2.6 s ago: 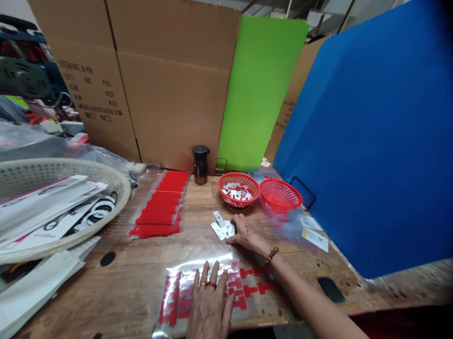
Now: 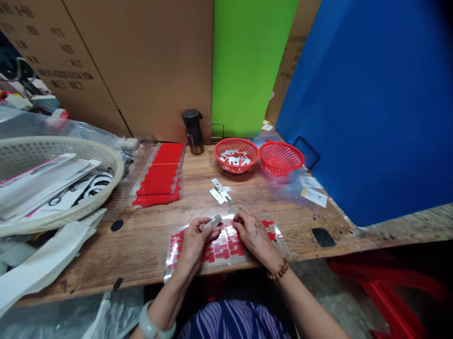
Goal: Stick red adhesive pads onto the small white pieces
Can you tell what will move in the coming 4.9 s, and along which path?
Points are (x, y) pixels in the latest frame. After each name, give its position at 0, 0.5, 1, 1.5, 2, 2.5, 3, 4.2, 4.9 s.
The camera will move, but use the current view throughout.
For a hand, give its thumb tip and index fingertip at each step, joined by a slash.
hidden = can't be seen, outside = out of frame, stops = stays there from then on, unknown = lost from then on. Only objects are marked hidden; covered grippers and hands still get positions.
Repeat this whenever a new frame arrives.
small white piece: (212, 222) (213, 222) (213, 222) (214, 221) (215, 221) (215, 222) (222, 243) stops
red adhesive pad: hidden hidden hidden (231, 228) (231, 228) (235, 232) (231, 244) stops
left hand: (216, 223)/(210, 221) (218, 222)/(213, 220) (218, 223)/(213, 220) (218, 223)/(213, 219) (218, 222)/(213, 219) (219, 224)/(214, 220) (227, 250)/(223, 237) (231, 253)/(228, 240) (233, 246)/(227, 239)
right hand: (238, 223)/(236, 225) (238, 224)/(232, 225) (239, 225)/(236, 229) (239, 229)/(238, 233) (238, 226)/(235, 229) (241, 231)/(242, 233) (242, 242)/(241, 245) (242, 245)/(240, 252) (240, 246)/(239, 252)

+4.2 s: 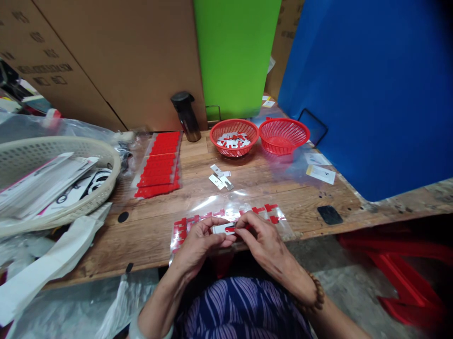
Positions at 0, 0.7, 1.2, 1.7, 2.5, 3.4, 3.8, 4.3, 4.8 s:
small white piece: (224, 229) (223, 227) (222, 227) (222, 228) (221, 228) (221, 230) (220, 231) (217, 233) (215, 230)
left hand: (230, 236)/(228, 223) (232, 229)/(227, 222) (230, 229)/(224, 222) (228, 229)/(224, 223) (230, 230)/(224, 223) (228, 231)/(223, 224) (228, 232)/(224, 226) (225, 233)/(223, 228) (222, 229)/(220, 224)
right hand: (241, 228)/(240, 234) (239, 229)/(239, 234) (240, 228)/(237, 233) (240, 226)/(236, 229) (239, 226)/(233, 228) (242, 221)/(239, 204) (228, 235)/(228, 226) (226, 225)/(228, 232) (225, 221)/(224, 230)

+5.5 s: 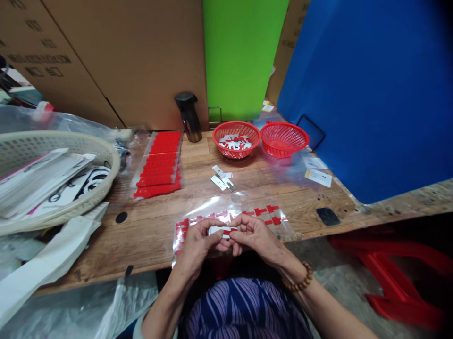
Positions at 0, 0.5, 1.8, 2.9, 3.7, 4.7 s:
small white piece: (221, 232) (219, 231) (221, 231) (243, 145) hidden hidden
small white piece: (217, 170) (217, 170) (217, 170) (217, 170) (217, 172) (231, 226)
red adhesive pad: (229, 232) (228, 232) (231, 231) (248, 146) hidden hidden
left hand: (228, 230)/(224, 225) (226, 229)/(222, 224) (227, 230)/(225, 225) (216, 216)/(216, 216) (216, 217)/(216, 216) (230, 225)/(226, 226)
right hand: (229, 233)/(230, 230) (228, 240)/(227, 228) (234, 236)/(232, 228) (240, 147)/(239, 147) (224, 174)/(226, 172) (243, 230)/(239, 221)

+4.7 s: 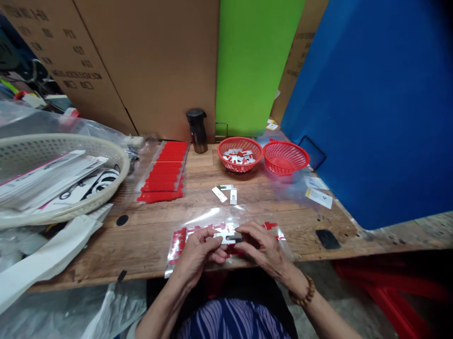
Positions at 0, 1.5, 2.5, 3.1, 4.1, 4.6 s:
small white piece: (227, 239) (218, 231) (219, 231) (218, 231) (222, 236) (227, 245)
red adhesive pad: hidden hidden (239, 236) (237, 233) (238, 243) (232, 247)
left hand: (226, 238)/(223, 239) (222, 229)/(218, 228) (224, 232)/(219, 229) (224, 232)/(220, 228) (222, 236)/(219, 231) (229, 243)/(226, 240)
right hand: (239, 244)/(235, 234) (248, 236)/(242, 238) (243, 238)/(238, 230) (243, 237)/(240, 240) (244, 241)/(247, 244) (240, 245)/(241, 250)

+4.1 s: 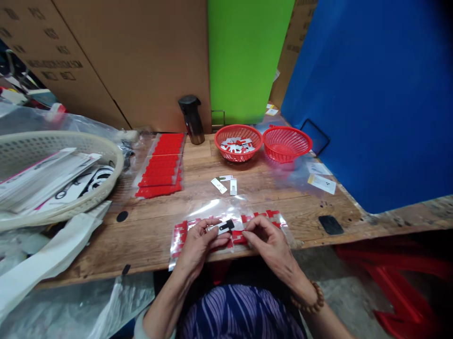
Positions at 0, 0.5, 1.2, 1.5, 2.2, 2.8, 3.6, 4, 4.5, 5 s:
small white piece: (222, 228) (227, 236) (226, 236) (226, 236) (225, 236) (224, 234) (223, 234) stops
red adhesive pad: (239, 234) (232, 238) (232, 237) (232, 236) (232, 237) (233, 235) stops
left hand: (222, 227)/(220, 222) (230, 235)/(227, 231) (232, 234)/(228, 230) (231, 234)/(228, 230) (234, 236)/(227, 231) (231, 233)/(225, 228) (233, 233)/(226, 228) (231, 235)/(224, 229) stops
right hand: (245, 232)/(248, 234) (241, 236)/(242, 240) (242, 236)/(242, 240) (242, 236)/(242, 240) (239, 237)/(241, 241) (242, 234)/(240, 239) (241, 233)/(238, 235) (239, 233)/(237, 236) (240, 234)/(234, 233) (244, 227)/(237, 226)

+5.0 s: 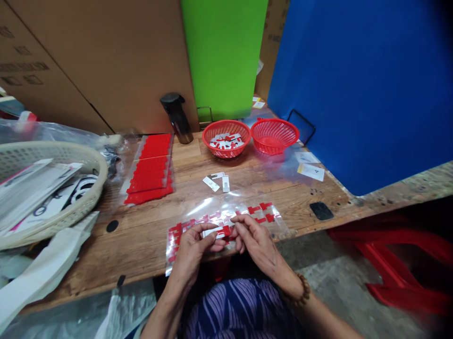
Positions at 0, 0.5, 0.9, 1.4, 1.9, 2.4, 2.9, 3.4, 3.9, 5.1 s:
small white piece: (215, 233) (216, 235) (217, 235) (217, 235) (216, 236) (220, 221) hidden hidden hidden hidden
small white piece: (226, 184) (226, 184) (226, 184) (226, 184) (226, 184) (226, 184) (226, 184) (223, 182) (217, 192) (224, 221)
red adhesive pad: (224, 231) (225, 232) (226, 233) (226, 232) (225, 235) (227, 221) hidden hidden hidden hidden
left hand: (222, 233)/(216, 226) (222, 234)/(217, 229) (223, 233)/(219, 229) (223, 232)/(219, 228) (223, 232)/(220, 228) (208, 215)/(212, 210) (207, 218)/(209, 215) (206, 218)/(208, 214) (205, 211)/(206, 208) (218, 223)/(213, 221)
right hand: (238, 223)/(232, 223) (225, 234)/(227, 230) (229, 228)/(229, 230) (222, 236)/(226, 230) (227, 228)/(229, 231) (226, 216)/(232, 219) (225, 170)/(226, 165) (225, 189)/(222, 177) (222, 189)/(220, 192) (241, 232)/(238, 215)

